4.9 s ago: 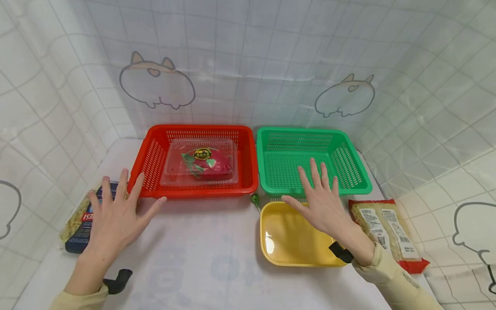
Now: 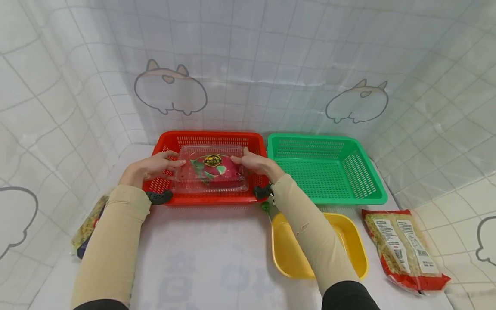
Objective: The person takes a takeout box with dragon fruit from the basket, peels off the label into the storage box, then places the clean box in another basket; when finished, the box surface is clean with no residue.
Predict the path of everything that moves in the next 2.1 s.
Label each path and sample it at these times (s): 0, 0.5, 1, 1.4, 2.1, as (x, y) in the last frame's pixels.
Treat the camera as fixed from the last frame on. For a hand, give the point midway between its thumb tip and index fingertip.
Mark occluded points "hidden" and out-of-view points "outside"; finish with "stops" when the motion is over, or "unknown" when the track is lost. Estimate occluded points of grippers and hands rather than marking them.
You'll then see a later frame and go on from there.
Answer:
left hand: (174, 158) (173, 157) (170, 152) (169, 151) (165, 152)

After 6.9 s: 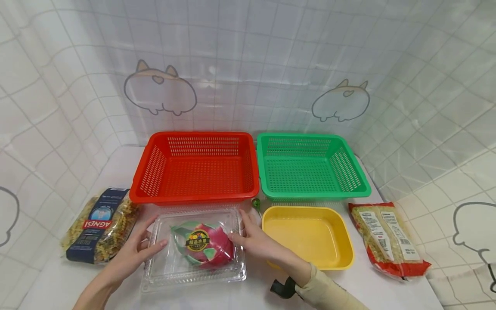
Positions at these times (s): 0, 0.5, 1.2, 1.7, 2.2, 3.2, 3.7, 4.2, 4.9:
right hand: (227, 223) (225, 222) (202, 230) (191, 234) (193, 236) (191, 235) (193, 231) stops

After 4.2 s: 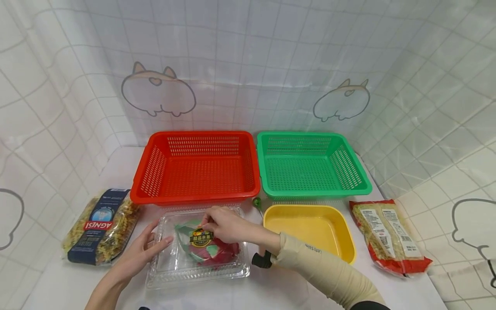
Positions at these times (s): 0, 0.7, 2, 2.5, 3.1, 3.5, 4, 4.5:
black and yellow sticker label: (201, 237) (202, 237) (223, 237) (239, 230) (263, 223) (272, 219) (278, 221) (277, 226)
right hand: (195, 230) (197, 230) (212, 229) (233, 224) (257, 221) (267, 218) (274, 222) (273, 227)

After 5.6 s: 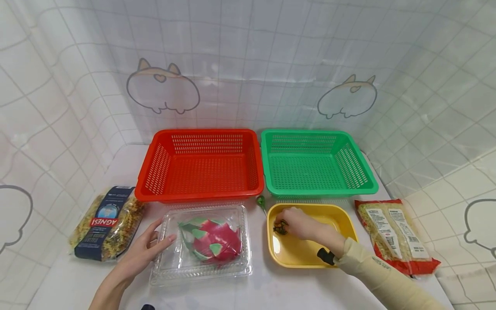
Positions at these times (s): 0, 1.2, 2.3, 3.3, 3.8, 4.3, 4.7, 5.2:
right hand: (274, 226) (277, 229) (287, 229) (248, 224) (228, 224) (230, 225) stops

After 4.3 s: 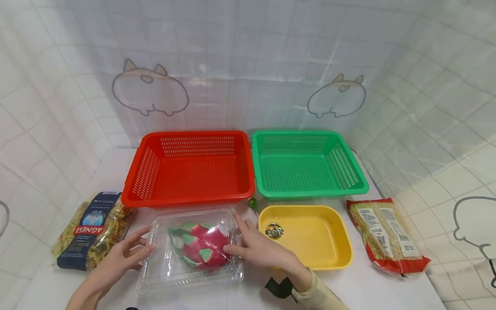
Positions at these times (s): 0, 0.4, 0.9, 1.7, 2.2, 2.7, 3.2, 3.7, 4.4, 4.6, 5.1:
clear takeout box with dragon fruit: (191, 250) (191, 250) (193, 249) (205, 247) (223, 234) (239, 216) (252, 207) (262, 200) (276, 187) (283, 183) (292, 176)
left hand: (143, 239) (143, 238) (142, 237) (144, 237) (161, 227) (180, 208) (195, 194) (211, 186) (232, 172) (238, 168) (250, 160)
right hand: (221, 230) (221, 231) (223, 229) (239, 222) (257, 212) (274, 200) (286, 193) (296, 186) (307, 176) (313, 171) (322, 164)

